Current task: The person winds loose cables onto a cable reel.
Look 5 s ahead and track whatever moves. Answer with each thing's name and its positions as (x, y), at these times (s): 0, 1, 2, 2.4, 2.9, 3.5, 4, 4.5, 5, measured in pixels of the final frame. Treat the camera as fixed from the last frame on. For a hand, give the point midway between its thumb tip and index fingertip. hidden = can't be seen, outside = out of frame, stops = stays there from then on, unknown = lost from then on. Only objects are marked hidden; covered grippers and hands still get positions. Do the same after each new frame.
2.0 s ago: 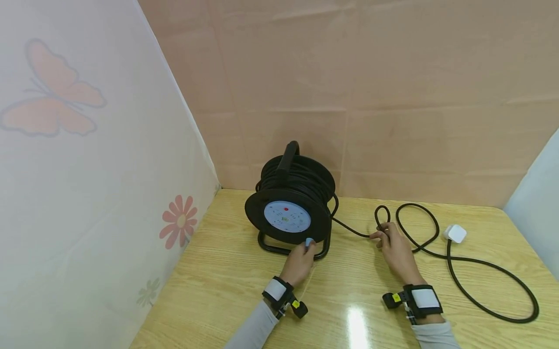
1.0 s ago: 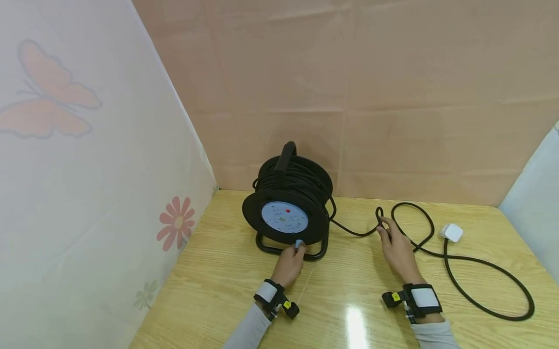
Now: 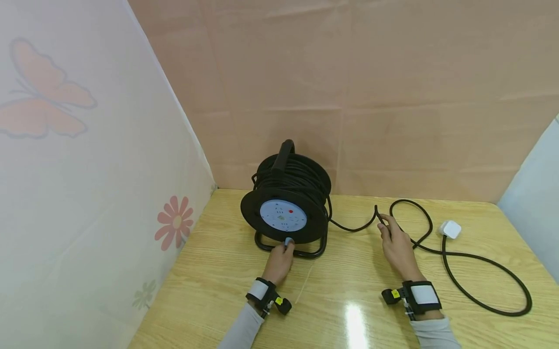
black cable with white plug: (451, 229) (451, 229) (451, 230) (451, 229) (451, 230) (448, 230) (444, 231) (434, 232) (427, 232)
left hand: (294, 251) (284, 250) (269, 243) (263, 239) (258, 234) (252, 227) (250, 221) (251, 215) (254, 211)
right hand: (387, 222) (387, 222) (388, 229) (385, 230) (382, 232) (375, 234) (369, 238) (364, 243) (364, 245)

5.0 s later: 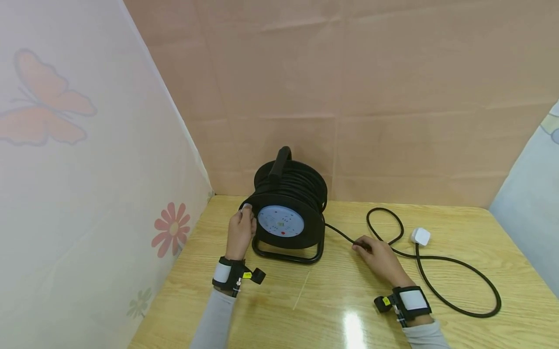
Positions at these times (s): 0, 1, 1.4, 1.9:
black cable with white plug: (421, 237) (412, 238) (406, 239) (405, 240)
left hand: (252, 216) (259, 212) (263, 211) (269, 211)
right hand: (360, 250) (360, 250) (371, 247) (374, 240)

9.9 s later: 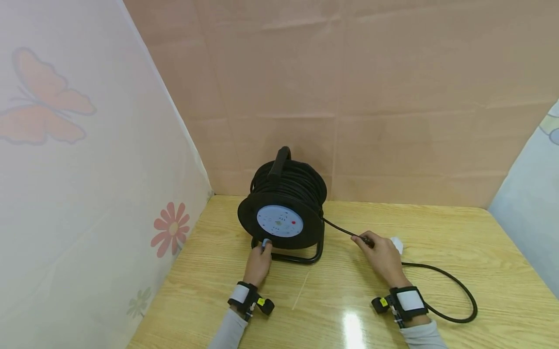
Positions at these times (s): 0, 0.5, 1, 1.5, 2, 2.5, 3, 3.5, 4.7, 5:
black cable with white plug: (397, 245) (396, 245) (396, 245) (395, 244) (393, 243) (391, 243) (391, 243) (391, 241) (384, 238) (383, 236)
left hand: (272, 252) (264, 248) (257, 242) (252, 236) (248, 230) (247, 224) (248, 221) (250, 219) (253, 215) (257, 214)
right hand: (361, 242) (361, 243) (362, 245) (363, 246) (362, 247) (360, 250) (359, 248) (368, 244) (389, 235) (388, 233)

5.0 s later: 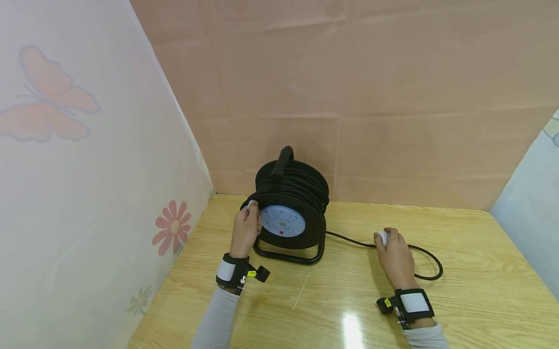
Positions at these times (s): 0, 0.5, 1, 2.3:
black cable with white plug: (384, 238) (381, 237) (375, 239) (372, 236)
left hand: (259, 213) (265, 211) (274, 209) (307, 217)
right hand: (390, 234) (387, 233) (382, 235) (376, 233)

